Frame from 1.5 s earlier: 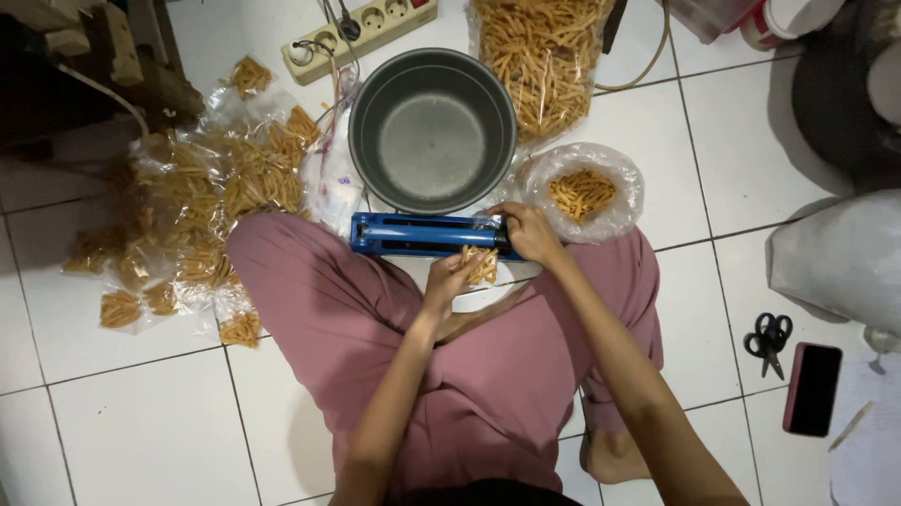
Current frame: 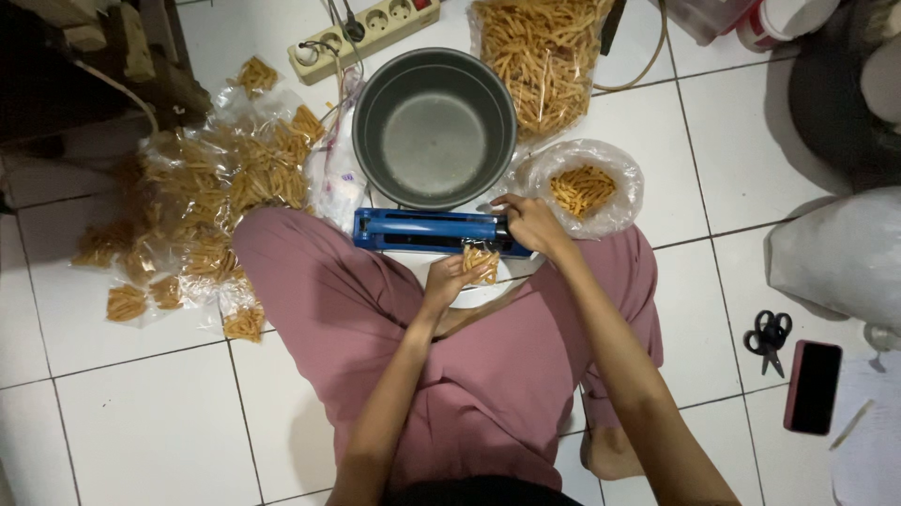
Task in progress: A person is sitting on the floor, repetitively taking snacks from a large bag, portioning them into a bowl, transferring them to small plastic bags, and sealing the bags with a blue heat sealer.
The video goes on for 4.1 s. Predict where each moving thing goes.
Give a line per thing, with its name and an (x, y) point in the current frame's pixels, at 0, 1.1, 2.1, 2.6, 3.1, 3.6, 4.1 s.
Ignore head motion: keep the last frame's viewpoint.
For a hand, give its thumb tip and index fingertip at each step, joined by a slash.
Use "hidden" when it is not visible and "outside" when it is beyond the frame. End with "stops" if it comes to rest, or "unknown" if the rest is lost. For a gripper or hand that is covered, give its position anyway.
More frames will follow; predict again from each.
left hand: (491, 270)/(480, 255) (490, 270)/(478, 258) (483, 254)/(478, 251) (496, 272)/(485, 266) (479, 253)/(474, 251) (478, 247)/(470, 245) (476, 243)/(471, 243)

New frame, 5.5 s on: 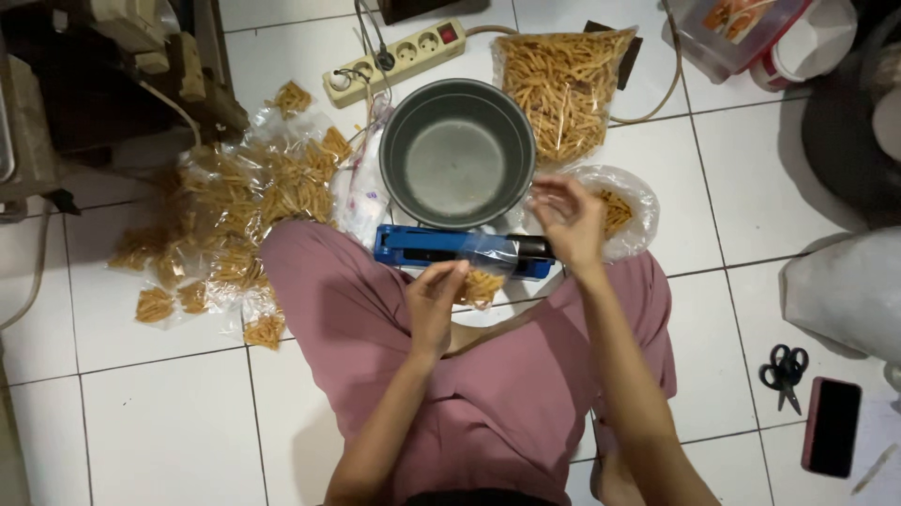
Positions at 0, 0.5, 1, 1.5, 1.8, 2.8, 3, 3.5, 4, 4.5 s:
small clear snack packet: (480, 281) (450, 230) (429, 224) (299, 200) hidden hidden hidden hidden hidden hidden
left hand: (466, 266)/(464, 263) (444, 211)/(445, 206) (416, 206)/(417, 200) (272, 201)/(263, 197) (334, 186)/(314, 181) (563, 189)/(570, 191) (571, 196)/(580, 196) (572, 196)/(579, 199) (570, 197)/(570, 193) (572, 196)/(570, 193)
right hand: (528, 203)/(537, 177) (449, 198)/(446, 151) (481, 125)/(487, 140) (542, 137)/(547, 144) (615, 218)/(610, 209) (569, 220)/(563, 212) (584, 228)/(589, 225) (578, 222)/(588, 215) (568, 228)/(577, 219) (565, 223)/(579, 212)

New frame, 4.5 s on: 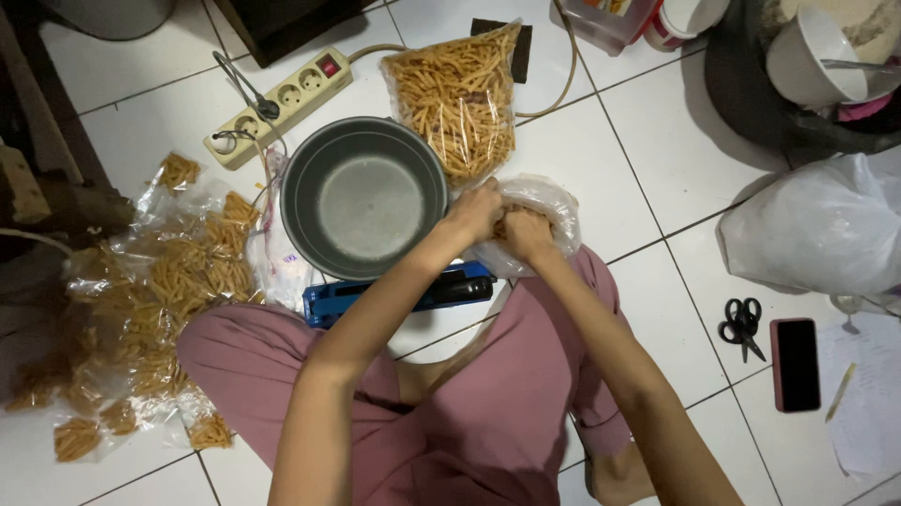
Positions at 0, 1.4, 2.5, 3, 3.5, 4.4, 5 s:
handful of snack sticks: hidden (517, 221) (401, 211) (375, 236) stops
left hand: (496, 215)/(495, 211) (314, 229)/(313, 218) (277, 274)/(251, 265) (273, 274)/(277, 262) (279, 265)/(269, 261) stops
right hand: (500, 239)/(512, 223) (511, 224)/(507, 212) (373, 244)/(375, 216) (393, 220)/(387, 198) (497, 237)/(505, 229) (496, 224)/(507, 220) (513, 232)/(510, 216)

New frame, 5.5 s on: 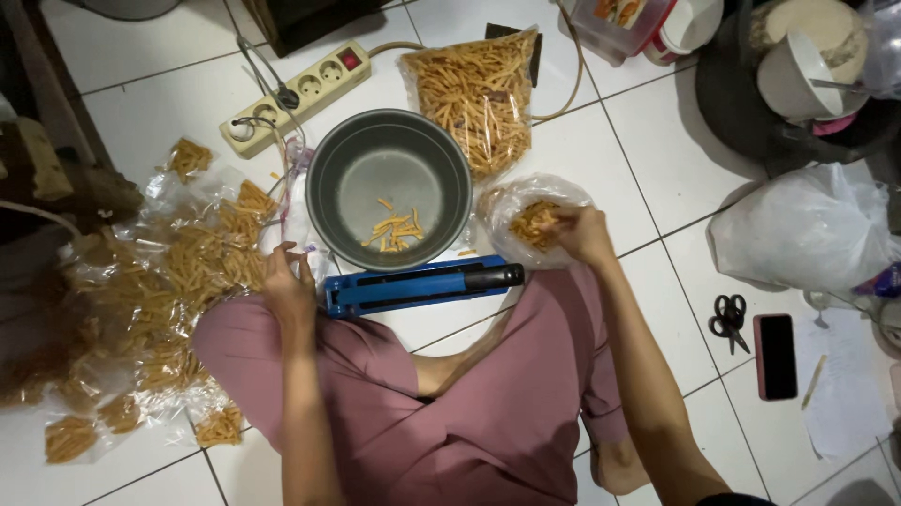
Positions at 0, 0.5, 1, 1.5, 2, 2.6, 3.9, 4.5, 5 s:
small clear plastic bag: hidden hidden (276, 250) (344, 214) (348, 230) (390, 246) (391, 248) (363, 259) (334, 263)
handful of snack sticks: (548, 222) (434, 208) (391, 224) hidden hidden hidden hidden hidden hidden
left hand: (302, 257)/(294, 246) (292, 258)/(285, 246) (261, 249)/(267, 246) (313, 236)/(303, 216) (373, 233)/(354, 236) (380, 243)/(374, 239) (390, 248)/(379, 220) (385, 259)/(363, 225) (357, 259)/(328, 238)
right hand: (540, 232)/(546, 217) (431, 217)/(432, 196) (417, 220)/(413, 181) (388, 211)/(372, 168) (367, 260)/(364, 215) (398, 238)/(399, 219) (392, 253)/(388, 205) (378, 258)/(381, 250) (405, 224)/(404, 209)

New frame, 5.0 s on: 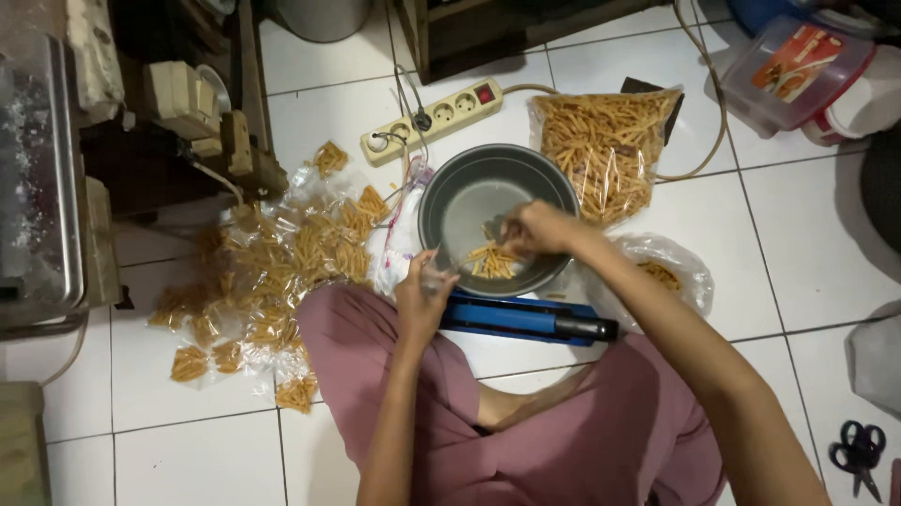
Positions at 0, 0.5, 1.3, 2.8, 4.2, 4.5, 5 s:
small clear plastic bag: (438, 277) (436, 278) (476, 258) (462, 264) (467, 258) (459, 265) (472, 257)
left hand: (458, 279)/(438, 253) (451, 280)/(436, 257) (487, 271)/(479, 241) (479, 272)/(464, 245) (488, 267)/(472, 236) (480, 269)/(462, 239) (488, 274)/(475, 237)
right hand: (509, 256)/(510, 242) (498, 263)/(496, 252) (512, 233)/(509, 232) (505, 243)/(504, 231) (510, 221)/(507, 211) (516, 250)/(514, 238) (525, 219)/(524, 202)

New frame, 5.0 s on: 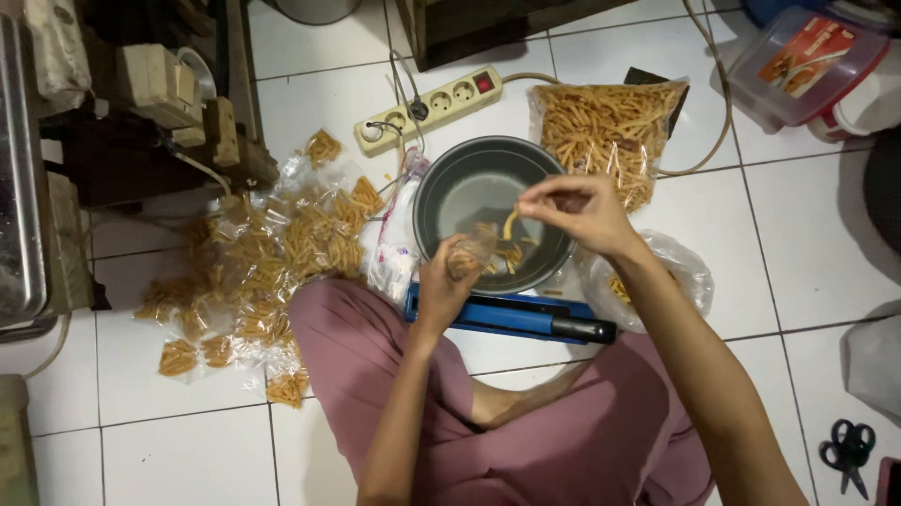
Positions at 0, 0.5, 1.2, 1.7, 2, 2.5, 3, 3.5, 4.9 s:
orange snack stick: hidden hidden hidden hidden (484, 225) (508, 208) hidden hidden hidden
left hand: (483, 273)/(471, 235) (476, 269)/(457, 238) (487, 270)/(470, 237) (473, 264)/(453, 237) (471, 266)/(452, 237) (484, 269)/(469, 235) (494, 276)/(481, 238) (470, 272)/(461, 241) (467, 273)/(463, 247)
right hand: (523, 220)/(522, 202) (514, 223)/(514, 219) (510, 228)/(506, 217) (487, 216)/(482, 212) (488, 233)/(484, 221) (519, 202)/(517, 190) (492, 250)/(491, 251) (494, 205)/(488, 200) (512, 254)/(512, 243)

